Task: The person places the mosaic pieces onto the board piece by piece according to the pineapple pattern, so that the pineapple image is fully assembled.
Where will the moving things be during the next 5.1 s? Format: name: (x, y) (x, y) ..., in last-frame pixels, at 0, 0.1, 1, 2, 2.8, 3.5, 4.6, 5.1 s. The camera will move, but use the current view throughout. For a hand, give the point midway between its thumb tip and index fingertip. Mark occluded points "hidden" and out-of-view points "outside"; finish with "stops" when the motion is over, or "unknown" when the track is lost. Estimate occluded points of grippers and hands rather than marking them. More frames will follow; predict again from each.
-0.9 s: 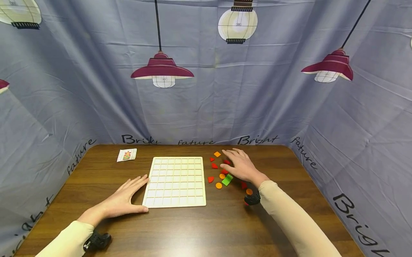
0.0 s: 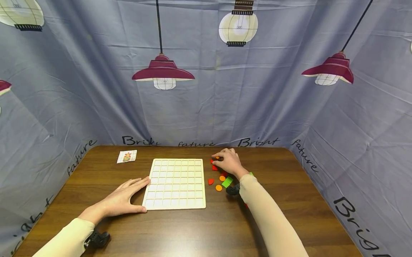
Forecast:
red triangle piece: (212, 161) (212, 161) hidden (214, 165) (214, 164) (180, 167) (177, 168) (177, 169)
right hand: (216, 161) (215, 160) (218, 164) (220, 165) (218, 164) (185, 167) (181, 169) (181, 169)

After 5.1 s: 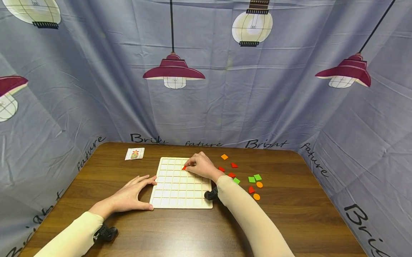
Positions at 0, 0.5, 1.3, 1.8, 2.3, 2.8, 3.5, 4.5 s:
right hand: (188, 169) (202, 161) (230, 159) (233, 160) (230, 158) stops

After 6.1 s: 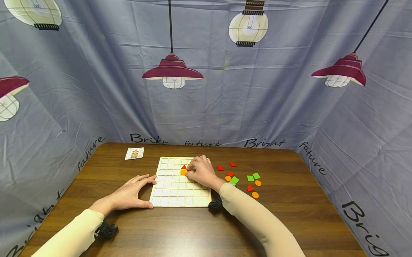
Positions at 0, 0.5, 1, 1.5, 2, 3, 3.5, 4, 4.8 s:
right hand: (190, 173) (189, 173) (189, 174) (190, 172) (203, 167) (232, 160) (239, 164) (235, 164) (234, 165)

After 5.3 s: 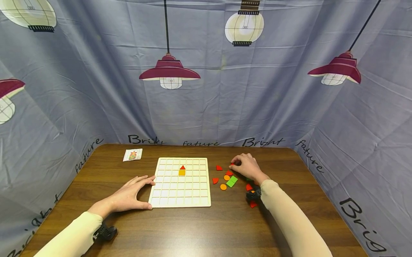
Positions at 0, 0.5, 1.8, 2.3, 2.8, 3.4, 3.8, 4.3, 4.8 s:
red quarter-circle piece: (232, 165) (233, 166) (232, 166) (202, 170) (190, 172) stops
right hand: (235, 166) (237, 167) (235, 167) (206, 172) (193, 174) (193, 173) (202, 166) (222, 167) (222, 169)

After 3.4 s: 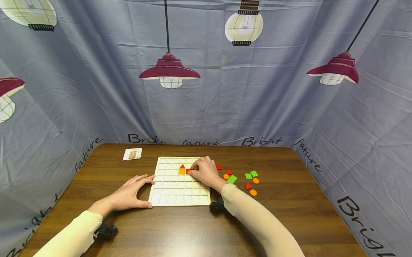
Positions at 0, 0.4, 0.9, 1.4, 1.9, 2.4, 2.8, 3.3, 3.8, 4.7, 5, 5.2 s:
red quarter-circle piece: (219, 167) (219, 167) (218, 167) (218, 167) (219, 166) (218, 167) (218, 166) (218, 166) (219, 166) (196, 164) (180, 169) (175, 171)
right hand: (193, 172) (201, 166) (222, 166) (221, 168) (222, 167) (223, 167) (223, 167) (221, 167) (224, 168) (201, 167) (185, 171) (181, 173)

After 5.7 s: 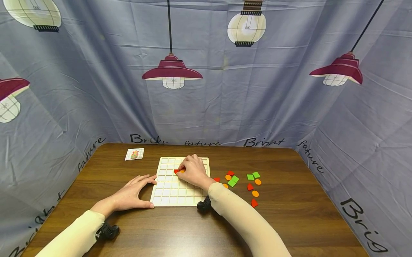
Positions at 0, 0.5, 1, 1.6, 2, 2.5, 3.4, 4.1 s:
right hand: (182, 173) (183, 170) (206, 160) (231, 166) (243, 173) (262, 181) stops

